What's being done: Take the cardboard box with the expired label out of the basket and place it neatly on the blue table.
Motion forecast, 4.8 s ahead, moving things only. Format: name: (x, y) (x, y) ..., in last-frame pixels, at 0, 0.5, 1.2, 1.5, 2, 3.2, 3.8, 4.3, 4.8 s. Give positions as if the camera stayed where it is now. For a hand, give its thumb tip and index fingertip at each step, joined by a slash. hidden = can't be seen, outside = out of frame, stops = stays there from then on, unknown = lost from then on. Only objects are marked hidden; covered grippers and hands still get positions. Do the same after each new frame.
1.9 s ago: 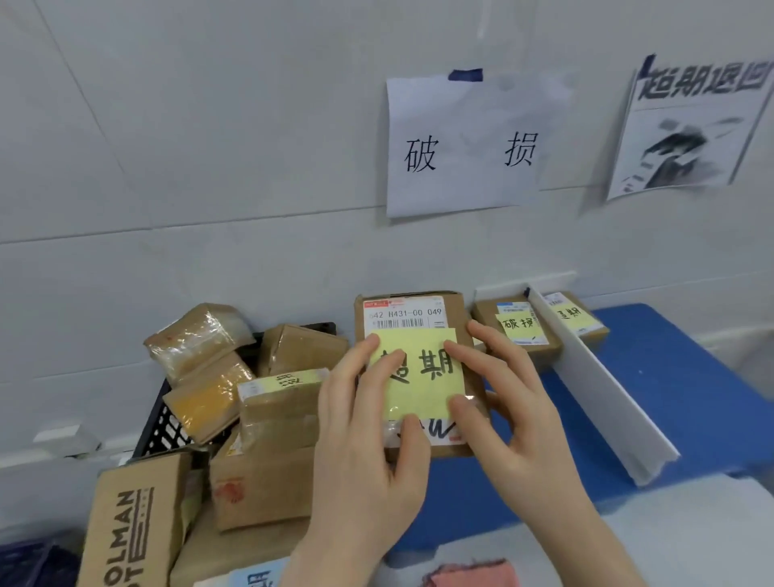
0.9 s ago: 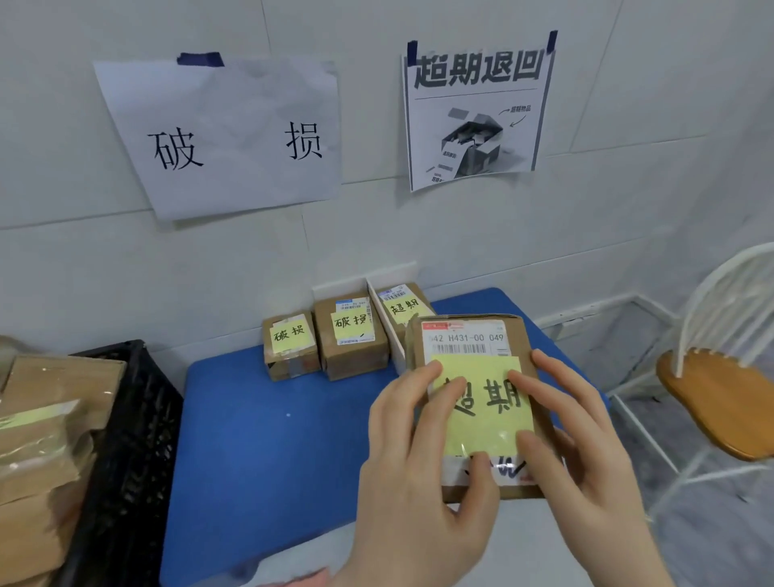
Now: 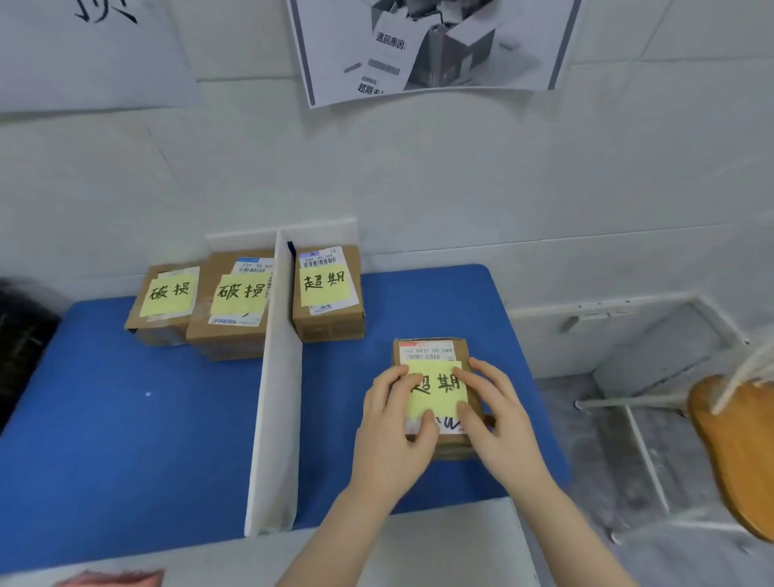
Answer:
cardboard box with yellow expired note and red-cornered label: (434, 393) (423, 339) (391, 292) (393, 290) (392, 286) hidden hidden hidden hidden
left hand: (432, 412)/(424, 373) (424, 344)/(414, 315) (383, 287)/(385, 267) (385, 283)/(385, 263) (196, 284)/(207, 236) outside outside outside outside
right hand: (463, 404)/(454, 372) (447, 343)/(440, 314) (411, 283)/(406, 261) (411, 280)/(405, 260) (395, 259)/(393, 227) outside outside outside outside

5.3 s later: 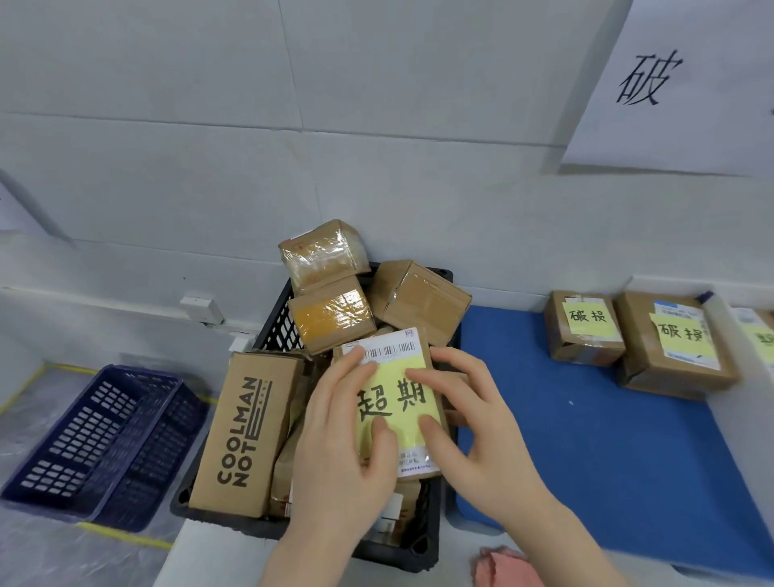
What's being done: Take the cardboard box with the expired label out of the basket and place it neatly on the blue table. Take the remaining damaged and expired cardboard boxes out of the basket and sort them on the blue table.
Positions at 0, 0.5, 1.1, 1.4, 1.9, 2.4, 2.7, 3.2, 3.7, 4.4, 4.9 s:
taped cardboard box with yellow expired note: (394, 403) (724, 511) outside outside outside outside outside outside outside outside outside
left hand: (378, 418)/(375, 361) (740, 556)/(735, 459) outside outside outside outside outside outside outside outside (567, 490)/(550, 438)
right hand: (423, 414)/(408, 372) outside outside outside outside outside outside outside outside outside (650, 451)/(623, 408)

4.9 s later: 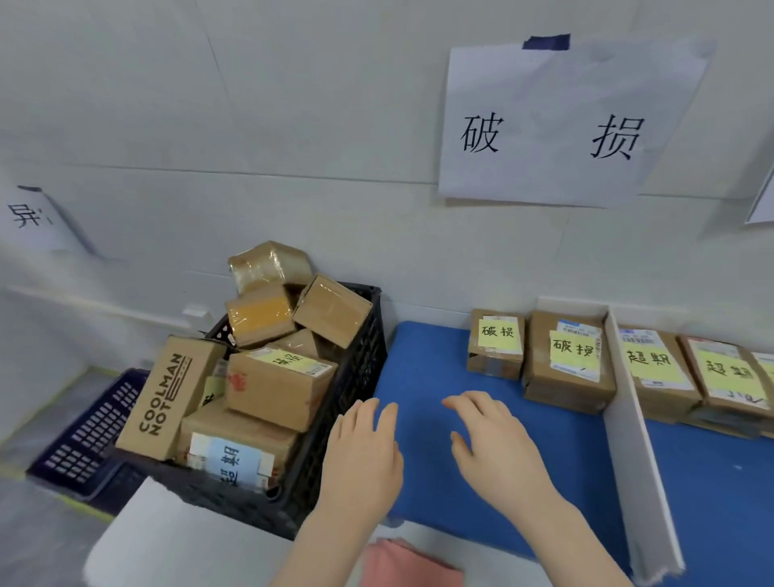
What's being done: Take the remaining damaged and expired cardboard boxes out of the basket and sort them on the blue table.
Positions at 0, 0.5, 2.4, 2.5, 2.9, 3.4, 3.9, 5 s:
cardboard box with damaged note and red stamp: (281, 385) (281, 385) hidden (351, 377) (436, 438) (421, 392) (436, 343) (437, 328)
left hand: (392, 456)/(391, 415) (318, 432)/(311, 387) unknown
right hand: (453, 425)/(442, 390) (351, 419)/(337, 392) unknown

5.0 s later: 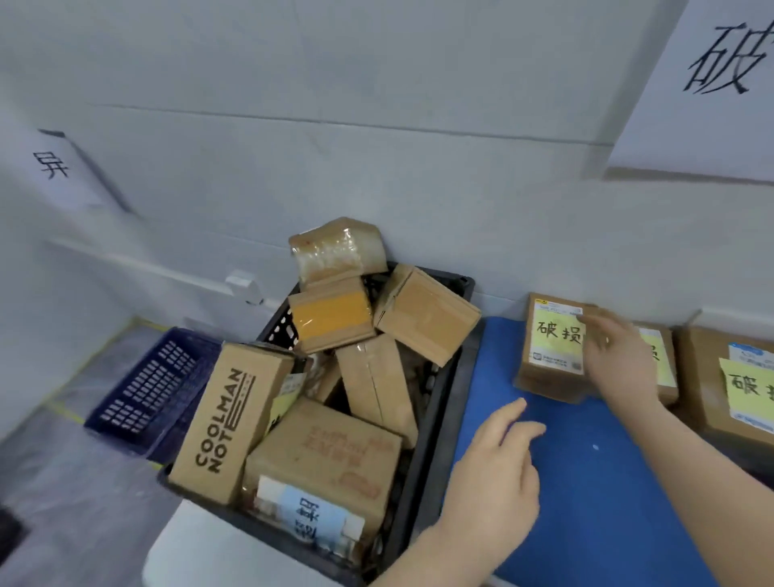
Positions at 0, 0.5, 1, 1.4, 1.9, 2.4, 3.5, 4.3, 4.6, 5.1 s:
COOLMAN NOTE cardboard box with damaged note: (232, 420) (232, 420) (271, 397) (267, 394) (256, 389) (247, 394) (331, 423) (367, 399) (589, 484) (679, 569)
left hand: (524, 448)/(538, 416) (174, 480)/(189, 445) (230, 446)/(255, 408) (248, 424)/(264, 381) (236, 416)/(255, 374) (226, 409)/(246, 372) (267, 401)/(283, 363) (303, 447)/(337, 366) (590, 512)/(622, 442) outside/(733, 531)
right hand: (589, 338)/(578, 318) (349, 448)/(330, 420) (286, 424)/(276, 392) (302, 405)/(276, 380) (280, 399)/(275, 377) (282, 391)/(275, 376) (329, 418)/(326, 378) (365, 442)/(359, 373) (642, 557)/(643, 472) outside/(734, 548)

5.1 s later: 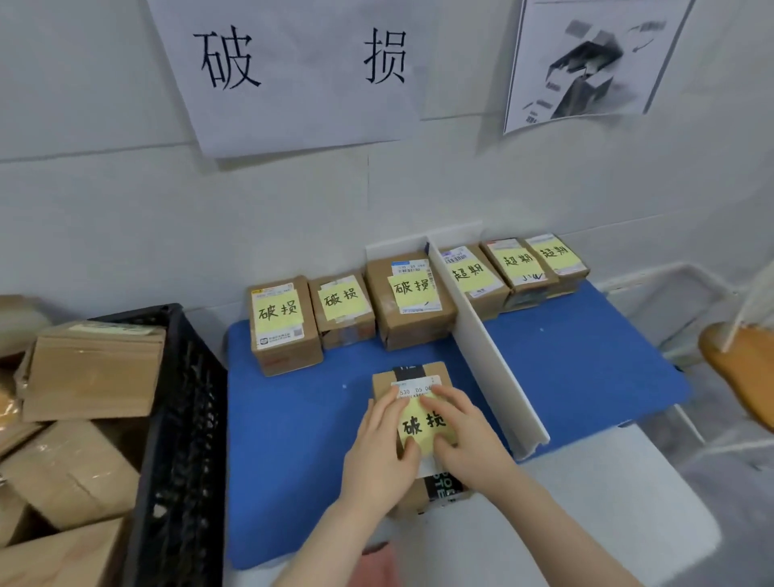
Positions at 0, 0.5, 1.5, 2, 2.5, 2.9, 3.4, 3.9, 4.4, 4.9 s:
COOLMAN NOTE cardboard box with damaged note: (421, 433) (434, 399) (466, 382) stops
cardboard box with damaged note and handwritten number: (94, 370) (94, 370) (94, 370) (108, 368) (137, 375) (127, 376) (89, 415) (294, 432) (342, 456) (352, 426)
left hand: (412, 434)/(410, 389) (429, 390)/(424, 352) (343, 415)/(340, 379) (32, 381)/(29, 334) (74, 314)/(77, 322) (37, 349)/(71, 324) outside/(13, 395) (250, 479)/(256, 409) (319, 495)/(322, 441) (337, 455)/(335, 406)
right hand: (439, 438)/(420, 399) (462, 375)/(432, 349) (376, 379)/(353, 347) (185, 344)/(176, 332) (117, 324)/(115, 325) (114, 348)/(110, 328) (89, 413)/(67, 384) (298, 453)/(283, 418) (352, 482)/(337, 448) (365, 437)/(351, 401)

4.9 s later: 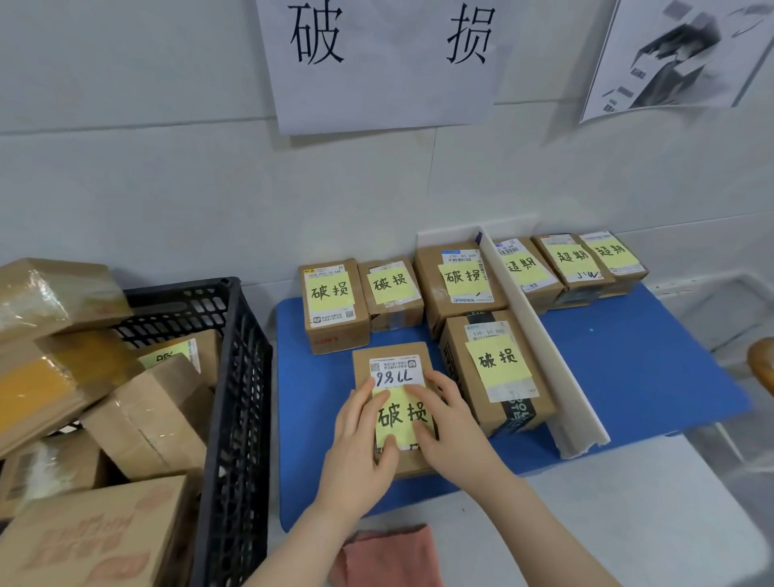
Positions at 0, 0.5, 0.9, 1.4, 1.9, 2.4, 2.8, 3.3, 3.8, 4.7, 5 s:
cardboard box with damaged note and handwritten number: (398, 409) (407, 374) (410, 367) (414, 367) (420, 365) stops
cardboard box with blue expired note: (94, 536) (94, 536) (94, 536) (94, 536) (94, 536) (74, 581) (80, 580) (72, 563) (80, 531) (106, 510) (325, 507)
left hand: (391, 436)/(390, 389) (404, 393)/(398, 354) (407, 384)/(399, 347) (411, 383)/(402, 347) (340, 455)/(334, 404) outside outside outside outside outside outside/(301, 477)
right hand: (417, 421)/(404, 385) (428, 379)/(411, 347) (431, 370)/(414, 338) (434, 373)/(419, 337) (363, 399)/(339, 365) (98, 584)/(53, 572) outside/(5, 586) (86, 531)/(16, 537) (79, 521)/(17, 488) (74, 557)/(49, 451) (355, 559)/(352, 452)

